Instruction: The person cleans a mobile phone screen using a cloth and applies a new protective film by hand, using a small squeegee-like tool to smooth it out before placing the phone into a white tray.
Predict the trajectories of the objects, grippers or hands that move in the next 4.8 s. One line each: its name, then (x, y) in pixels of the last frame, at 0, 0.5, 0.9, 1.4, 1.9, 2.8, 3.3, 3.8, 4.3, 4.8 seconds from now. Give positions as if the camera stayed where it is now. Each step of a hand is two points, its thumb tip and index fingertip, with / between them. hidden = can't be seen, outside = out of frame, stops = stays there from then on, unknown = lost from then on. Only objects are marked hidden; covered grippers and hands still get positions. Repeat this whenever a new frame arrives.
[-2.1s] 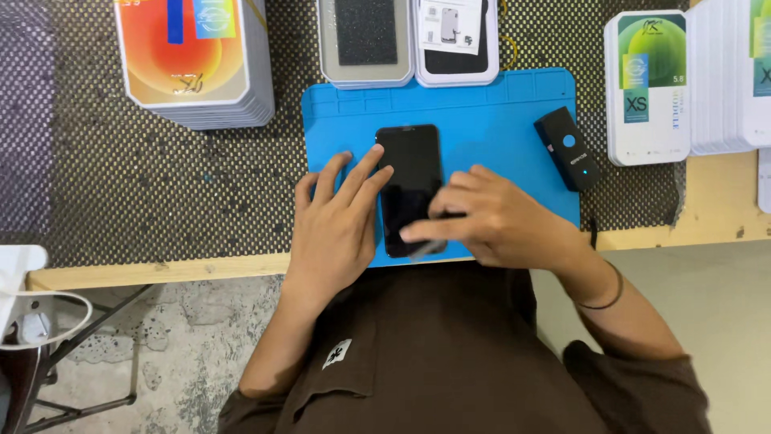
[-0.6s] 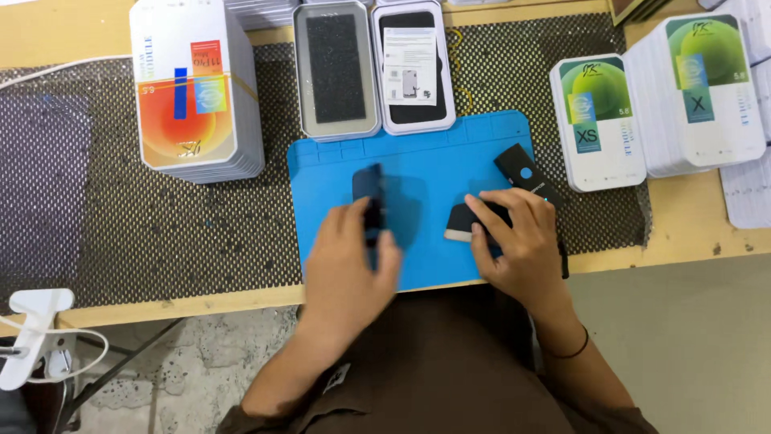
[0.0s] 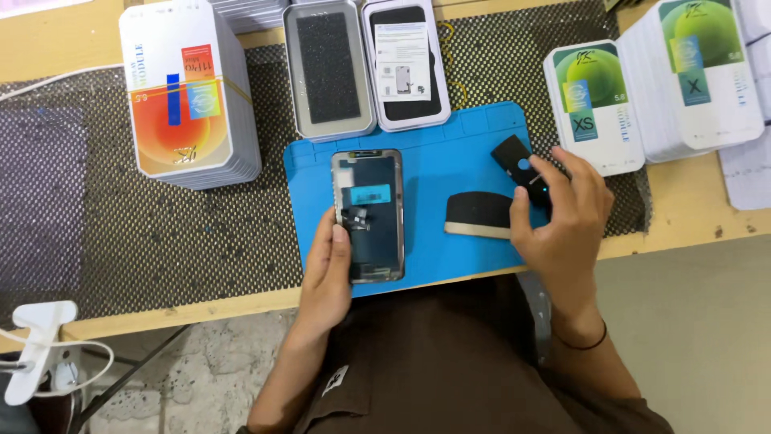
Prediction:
phone screen with blue barcode label: (369, 216) (366, 223) (361, 215) (361, 215) (360, 215) (359, 220) (361, 231) (375, 236) (469, 212) (499, 206)
black handheld barcode scanner: (524, 169) (526, 188) (480, 273) (455, 288) (452, 289) (498, 173) (510, 178) stops
white box tray: (406, 64) (406, 64) (406, 64) (406, 64) (406, 64) (406, 64) (406, 64) (406, 64) (406, 64) (421, 130)
white instruction leaflet: (402, 61) (402, 61) (402, 61) (402, 61) (402, 61) (402, 61) (402, 61) (402, 61) (402, 61) (419, 128)
left hand: (331, 229)/(351, 198) (339, 232)/(358, 214) (330, 230)/(346, 205) (334, 235)/(350, 206) (332, 235)/(346, 204) (319, 239)/(343, 205) (343, 232)/(354, 227) (348, 238)/(367, 234) (407, 176)/(403, 159) (408, 192)/(415, 186)
right hand: (522, 187)/(531, 161) (517, 189)/(517, 168) (469, 278)/(473, 257) (441, 292)/(440, 272) (440, 295)/(436, 274) (485, 194)/(490, 170) (397, 260)/(392, 229) (406, 254)/(396, 238) (490, 226)/(476, 215) (526, 223)/(515, 211)

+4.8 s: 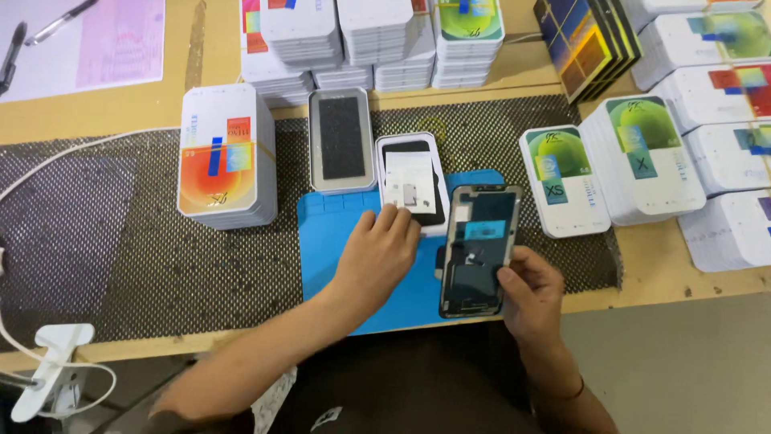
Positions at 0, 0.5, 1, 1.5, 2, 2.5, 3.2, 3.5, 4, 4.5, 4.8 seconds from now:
phone screen with blue barcode label: (478, 251) (463, 247) (422, 262) (440, 271) (459, 293) (355, 253) (351, 256) (374, 259) (405, 259) stops
white box tray: (412, 184) (404, 255) stops
white instruction leaflet: (410, 182) (400, 252) (400, 252) (400, 252) (400, 252) (404, 252) (407, 250) (456, 243) (465, 240) stops
left hand: (400, 236)/(406, 230) (399, 306)/(393, 265) (409, 312)/(420, 248) (426, 346)/(415, 278) (414, 323)/(424, 303) (350, 289)/(323, 247) (346, 285)/(323, 243) (364, 287)/(345, 243) (395, 286)/(378, 246) (395, 284)/(375, 247) (403, 281)/(380, 253)
right hand: (501, 266)/(492, 256) (486, 269)/(479, 260) (443, 294)/(439, 265) (454, 283)/(451, 277) (467, 305)/(447, 279) (407, 290)/(404, 272) (405, 283)/(412, 282) (484, 256)/(484, 265) (496, 250)/(493, 263) stops

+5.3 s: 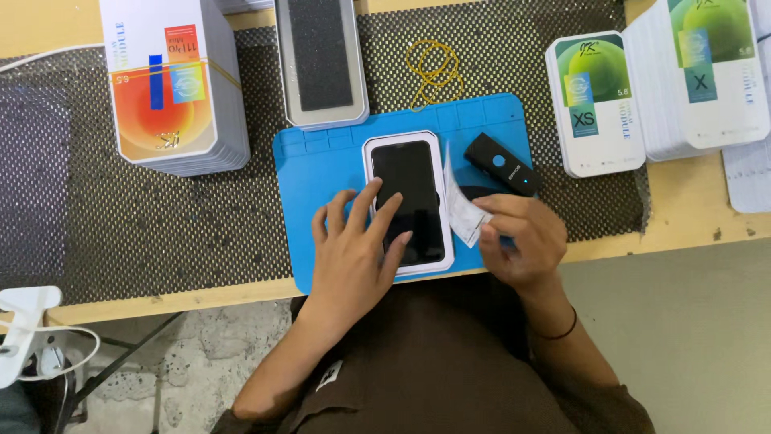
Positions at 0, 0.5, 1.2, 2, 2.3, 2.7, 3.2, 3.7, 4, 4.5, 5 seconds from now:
white instruction leaflet: (464, 205) (410, 216) (401, 223) (397, 217) (399, 212) (393, 202) (400, 209) stops
green-printed X lid with foam lining: (322, 55) (322, 55) (322, 55) (322, 55) (322, 55) (322, 55) (322, 55) (309, 80) (362, 214) (399, 215) (420, 188)
left hand: (405, 235)/(399, 199) (397, 258)/(393, 217) (427, 277)/(425, 249) (432, 260)/(402, 208) (413, 233)/(400, 191) (378, 242)/(387, 216) (352, 215)/(364, 187) (316, 131)/(304, 135) (291, 180)/(292, 165) (347, 198)/(340, 170) (413, 262)/(381, 234)
right hand: (478, 224)/(483, 225) (402, 280)/(417, 253) (460, 256)/(439, 239) (464, 248)/(442, 237) (455, 241)/(442, 234) (403, 237)/(402, 206) (407, 234)/(408, 216) (419, 232)/(417, 207) (470, 255)/(495, 182) (483, 219)/(464, 180) (451, 211)/(477, 169)

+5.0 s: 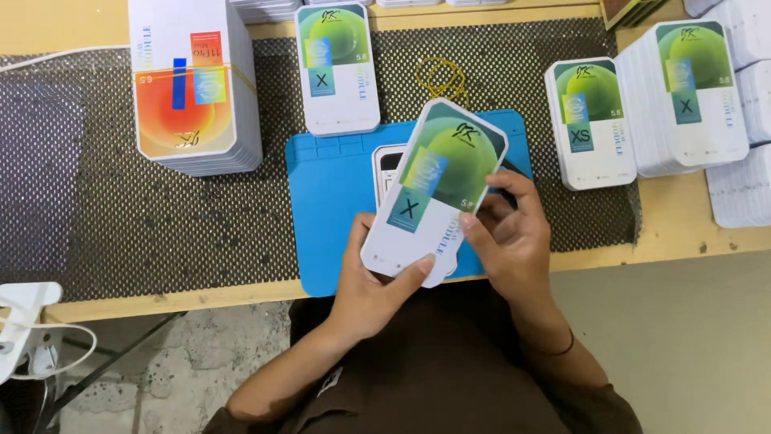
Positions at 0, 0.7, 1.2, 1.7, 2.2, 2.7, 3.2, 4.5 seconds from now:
white box tray: (390, 181) (390, 181) (390, 181) (443, 199) (718, 77) (702, 87) stops
green-printed X lid with foam lining: (434, 193) (409, 213) (411, 208) (440, 195) (714, 70) (701, 85) stops
green-printed X lid with foam lining: (337, 69) (337, 69) (337, 69) (337, 69) (337, 69) (337, 69) (337, 69) (368, 183)
left hand: (428, 262)/(398, 235) (404, 248)/(394, 202) (405, 241)/(401, 197) (356, 289)/(384, 221) (409, 234)/(423, 212) (424, 223)/(435, 211) (415, 252)/(414, 220) (416, 248)/(358, 189)
right hand: (463, 216)/(488, 176) (434, 205)/(431, 180) (428, 206)/(439, 180) (415, 257)/(470, 177) (685, 104)/(753, 39) (669, 117)/(753, 42) (405, 274)/(407, 254) (427, 248)/(419, 246)

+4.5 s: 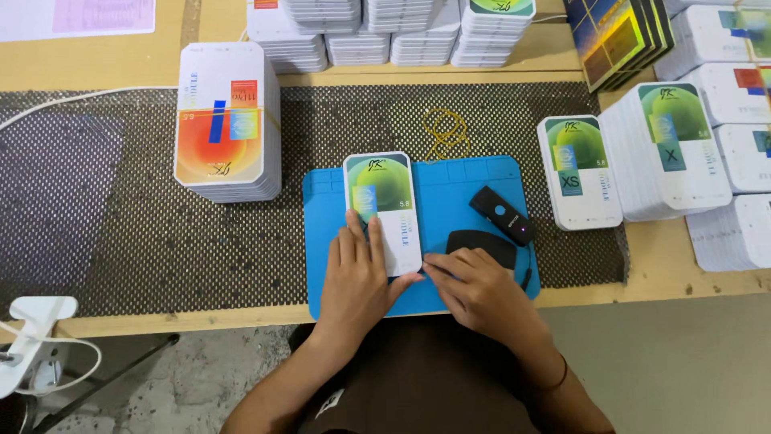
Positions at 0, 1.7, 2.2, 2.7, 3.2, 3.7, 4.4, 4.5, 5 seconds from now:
green-printed X lid with foam lining: (382, 215) (315, 207) (321, 205) (326, 172) (323, 130) (331, 139) stops
white box tray: (383, 219) (383, 208) (390, 206) (397, 167) (393, 133) (393, 129) (392, 146) stops
phone screen with blue barcode label: hidden (383, 208) (390, 206) (397, 167) (391, 133) (392, 127) (374, 154) (393, 213) (414, 269)
right hand: (436, 276)/(429, 273) (405, 268)/(415, 266) (411, 267)/(421, 262) (417, 224)/(427, 221) (407, 188)/(422, 182) (410, 185)/(420, 177) (432, 213)/(443, 162) (442, 241)/(438, 189) (426, 271)/(413, 269)

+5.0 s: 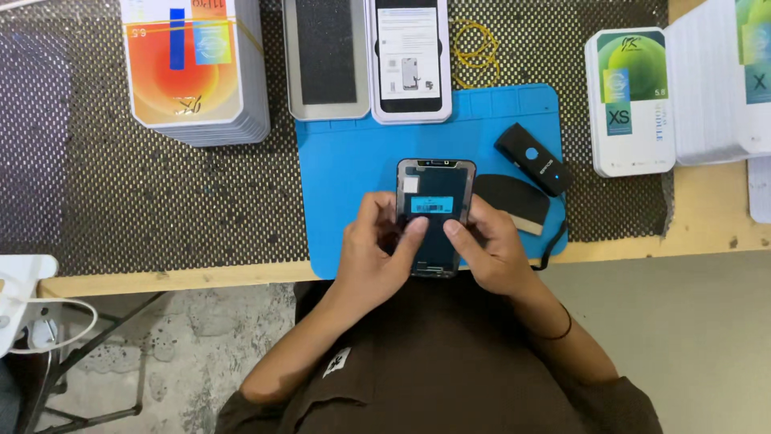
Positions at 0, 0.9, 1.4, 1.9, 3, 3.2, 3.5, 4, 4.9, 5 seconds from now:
left hand: (422, 222)/(406, 211) (407, 211)/(411, 232) (405, 208)/(413, 227) (396, 211)/(407, 220) (399, 225)/(402, 212) (396, 226)/(410, 225) (416, 235)/(412, 227) (408, 221)/(392, 225) stops
right hand: (448, 221)/(433, 218) (425, 220)/(442, 187) (432, 218)/(445, 190) (428, 217)/(449, 187) (436, 220)/(446, 186) (436, 221)/(445, 190) (437, 219)/(444, 191) (444, 227)/(432, 192) stops

